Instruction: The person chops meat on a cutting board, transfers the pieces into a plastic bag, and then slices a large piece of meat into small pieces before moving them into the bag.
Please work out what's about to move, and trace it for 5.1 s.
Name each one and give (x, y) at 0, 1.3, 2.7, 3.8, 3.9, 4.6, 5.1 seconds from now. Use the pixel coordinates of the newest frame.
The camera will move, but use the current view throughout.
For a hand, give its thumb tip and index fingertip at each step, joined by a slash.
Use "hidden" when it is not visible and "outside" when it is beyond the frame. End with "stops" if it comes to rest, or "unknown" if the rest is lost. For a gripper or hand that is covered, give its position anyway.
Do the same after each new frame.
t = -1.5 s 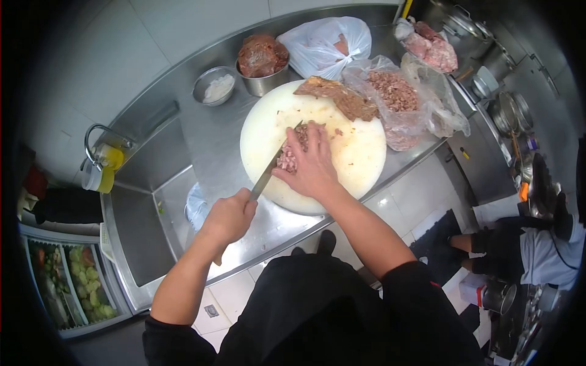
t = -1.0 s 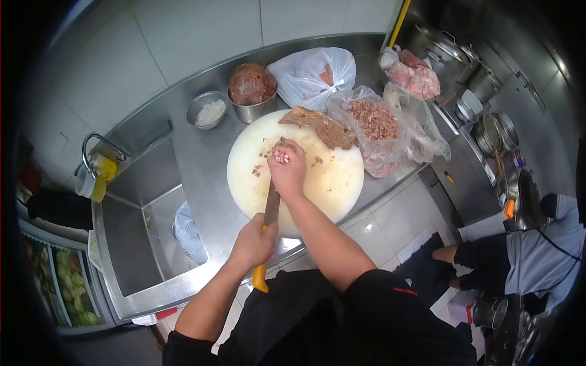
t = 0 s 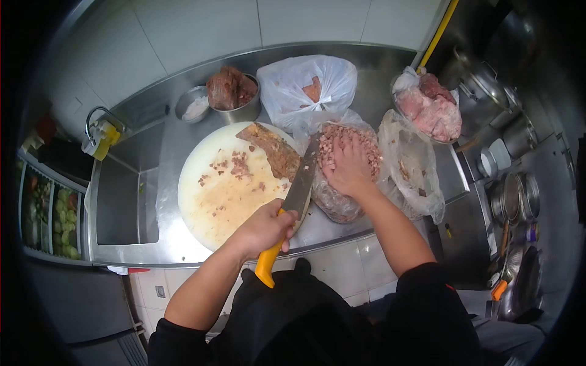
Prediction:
knife with yellow handle: (294, 203) (293, 207) (175, 234) (184, 208) (180, 196) (170, 197) (163, 221)
small scraps of diced meat: (237, 166) (237, 166) (237, 166) (195, 201) (190, 207) (190, 207) (191, 213)
left hand: (296, 214)/(293, 220) (292, 218)/(292, 223) (170, 255)/(171, 253) (169, 219)/(175, 211) (165, 212)/(169, 205) (152, 213)/(155, 205) (151, 229)/(155, 232)
right hand: (327, 164)/(339, 137) (335, 148)/(333, 136) (275, 86)/(274, 81) (242, 201)/(260, 182) (263, 204)/(286, 186) (250, 221)/(279, 194) (210, 218)/(240, 184)

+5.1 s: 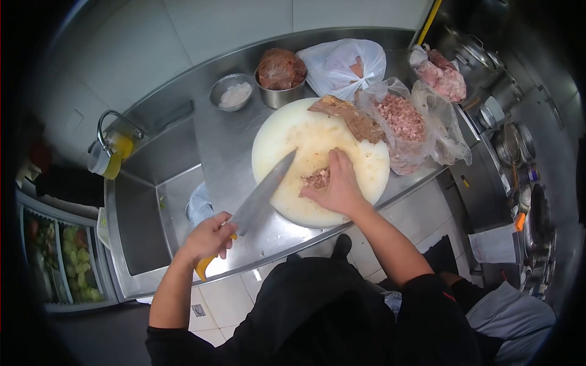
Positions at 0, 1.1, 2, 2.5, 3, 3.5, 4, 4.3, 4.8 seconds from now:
knife with yellow handle: (248, 211) (261, 222) (375, 172) (296, 179) (264, 195) (269, 188) (284, 189) (271, 211) (281, 194)
small scraps of diced meat: (318, 178) (305, 183) (424, 96) hidden hidden hidden hidden hidden hidden
large piece of browned meat: (353, 117) (353, 117) (353, 117) (353, 117) (329, 173) (327, 164) (327, 168) stops
left hand: (235, 225)/(236, 228) (255, 237)/(254, 240) (376, 183)/(365, 185) (302, 191)/(296, 199) (265, 215)/(257, 222) (264, 211)/(257, 214) (276, 218)/(268, 216) (259, 245)/(250, 244) (271, 214)/(263, 215)
right hand: (305, 192)/(330, 151) (291, 203)/(301, 175) (409, 99)/(408, 97) (389, 90)/(388, 92) (330, 183)/(316, 161) (308, 159)/(308, 151) (309, 165)/(309, 160) stops

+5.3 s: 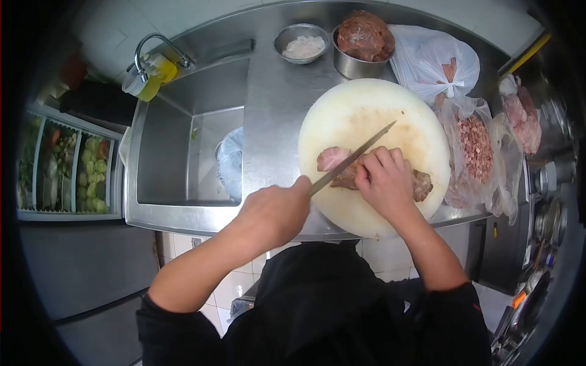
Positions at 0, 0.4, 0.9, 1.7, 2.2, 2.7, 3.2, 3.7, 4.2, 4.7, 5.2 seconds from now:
knife with yellow handle: (330, 177) (328, 183) (318, 193) (314, 197) (319, 196) (325, 200) (329, 203) (327, 196) (343, 194) (328, 205) (336, 207)
large piece of browned meat: (383, 180) (385, 180) (387, 180) (392, 180) (392, 180) (394, 181) (393, 181) (396, 180) stops
left hand: (304, 199)/(294, 197) (303, 206)/(295, 202) (292, 221)/(280, 217) (304, 209)/(297, 215) (297, 217)/(290, 211) (297, 227)/(291, 219) (306, 227)/(300, 219) (309, 218)/(301, 213) (328, 215)/(320, 210) (315, 221)/(306, 220) (317, 227)/(309, 222)
right hand: (364, 169)/(365, 165) (366, 170)/(367, 167) (367, 171)/(369, 168) (379, 174)/(381, 166) (374, 171)/(373, 160) (374, 171)/(377, 164) (375, 171)/(376, 164) (377, 175)/(380, 166) (375, 173)/(379, 165) (385, 181)/(390, 171) (382, 174)/(386, 166)

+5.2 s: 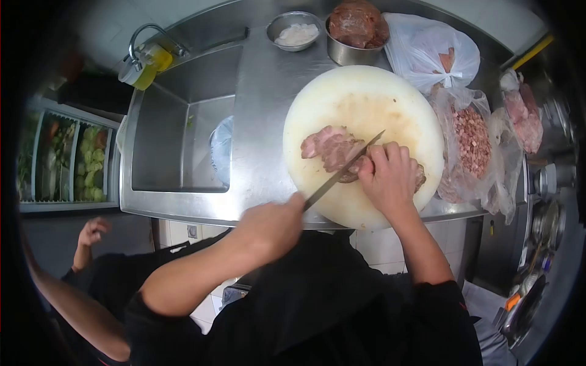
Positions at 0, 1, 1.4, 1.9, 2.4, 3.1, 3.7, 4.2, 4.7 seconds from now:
knife with yellow handle: (318, 195) (327, 195) (322, 193) (334, 191) (330, 195) (345, 191) (333, 207) (347, 191) (319, 202)
large piece of browned meat: (386, 171) (390, 172) (394, 166) (396, 169) (393, 168) (397, 170) (400, 172) (397, 175) (425, 112)
left hand: (298, 215)/(290, 209) (304, 219)/(300, 212) (305, 210)/(297, 204) (311, 214)/(305, 207) (313, 216)/(302, 210) (329, 212)/(320, 206) (311, 231)/(303, 225) (333, 209)/(322, 205) (293, 234)/(281, 226)
right hand: (369, 163)/(373, 155) (368, 165)/(375, 156) (382, 166)/(385, 157) (379, 164)/(382, 157) (383, 163)/(387, 157) (382, 164)/(386, 160) (390, 165)/(393, 161) (385, 181)/(393, 164) (405, 123)/(423, 100)

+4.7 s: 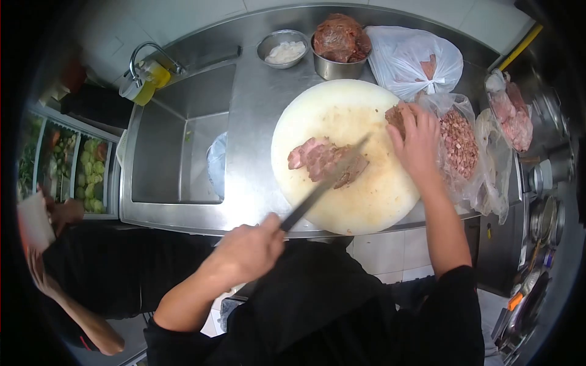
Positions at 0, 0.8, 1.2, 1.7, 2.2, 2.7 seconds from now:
knife with yellow handle: (303, 208) (256, 177) (264, 172) (290, 162) (297, 161) (289, 168)
pile of pink meat slices: (328, 161) (317, 169) (319, 164) stops
left hand: (279, 237)/(269, 230) (227, 201)/(228, 195) (241, 186)/(242, 181) (273, 176)/(266, 171) (275, 179)/(273, 171) (262, 186)/(260, 179)
right hand: (386, 132)/(402, 108) (311, 158)/(313, 151) (313, 157)/(318, 145) (313, 158)/(318, 148) (320, 161)/(323, 157) (321, 160)/(327, 156)

